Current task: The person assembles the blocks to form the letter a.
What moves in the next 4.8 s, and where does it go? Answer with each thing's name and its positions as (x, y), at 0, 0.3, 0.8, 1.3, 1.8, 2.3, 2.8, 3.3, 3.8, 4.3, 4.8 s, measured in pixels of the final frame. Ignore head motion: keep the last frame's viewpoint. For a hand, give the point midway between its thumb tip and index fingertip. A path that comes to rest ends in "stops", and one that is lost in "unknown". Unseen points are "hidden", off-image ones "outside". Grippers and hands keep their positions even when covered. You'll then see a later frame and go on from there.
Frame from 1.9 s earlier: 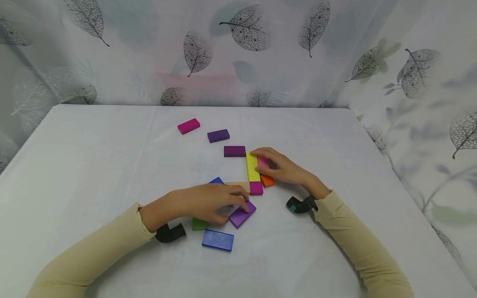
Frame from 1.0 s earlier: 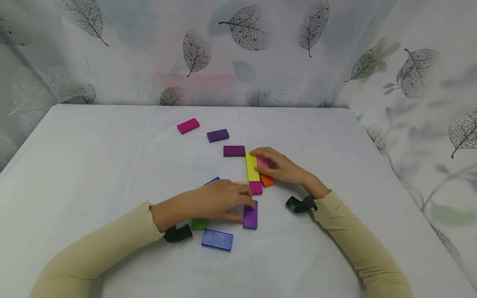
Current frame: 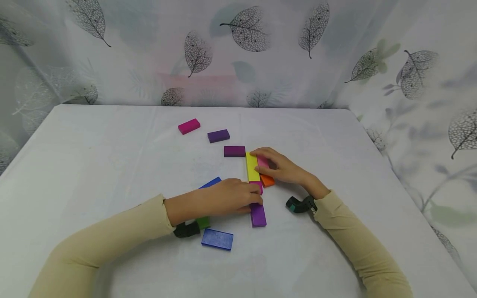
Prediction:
left hand: (257, 209) (257, 210) (258, 213) (258, 215) (257, 215) (238, 210) (213, 212) (208, 176) (200, 143) (205, 141) (215, 148)

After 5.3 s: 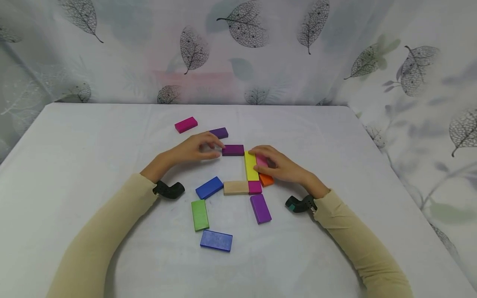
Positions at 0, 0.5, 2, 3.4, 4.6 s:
dark violet rectangular block: (218, 133) (218, 133) (208, 144) (210, 151) (209, 152)
left hand: (223, 152) (220, 150) (205, 148) (207, 154) (206, 156)

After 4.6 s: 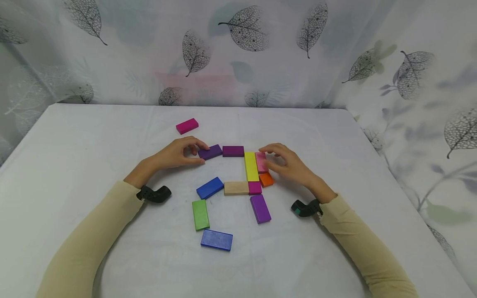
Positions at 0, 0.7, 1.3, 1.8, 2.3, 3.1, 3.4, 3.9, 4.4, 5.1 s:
light pink rectangular block: (262, 162) (262, 162) (262, 162) (262, 162) (263, 162) (264, 162) (265, 162) (267, 164) (268, 168) (267, 175)
right hand: (263, 159) (267, 168) (267, 166) (264, 164) (263, 163) (265, 165) (266, 165) (269, 167) (271, 171) (270, 178)

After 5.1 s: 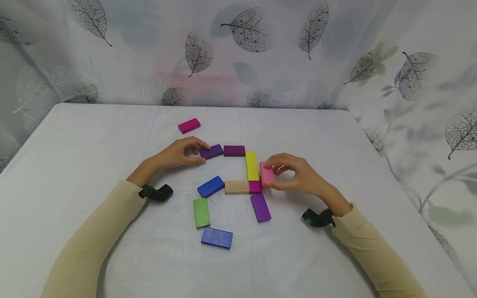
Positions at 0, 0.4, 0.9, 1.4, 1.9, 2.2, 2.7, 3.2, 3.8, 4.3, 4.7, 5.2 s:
light pink rectangular block: (267, 174) (267, 185) (266, 197) (267, 213) (269, 230) (272, 241) (273, 243) (273, 241) stops
right hand: (271, 177) (271, 188) (271, 202) (272, 218) (274, 234) (277, 245) (278, 249) (278, 247) (280, 244) (276, 222) (274, 205) (271, 190)

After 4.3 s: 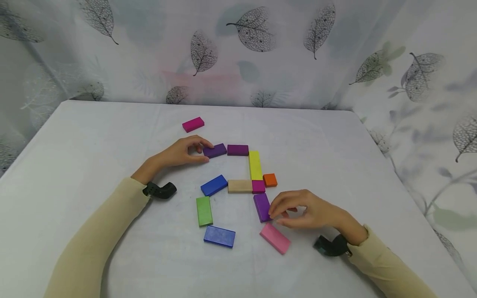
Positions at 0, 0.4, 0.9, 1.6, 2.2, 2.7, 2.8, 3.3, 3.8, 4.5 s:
small orange block: (270, 180) (270, 180) (270, 180) (270, 180) (270, 181) (271, 181) (271, 181) (272, 183) (268, 189) (259, 204)
right hand: (279, 222) (277, 205) (274, 190) (273, 183) (271, 183) (271, 183) (271, 183) (272, 185) (268, 192) (259, 208)

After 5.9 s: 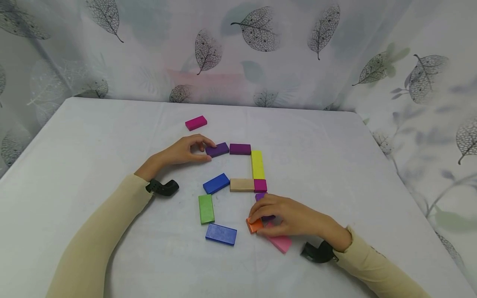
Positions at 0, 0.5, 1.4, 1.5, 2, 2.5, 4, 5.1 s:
right hand: (257, 229) (259, 231) (277, 244) (278, 246) (281, 250) (282, 247) (268, 196) (265, 197)

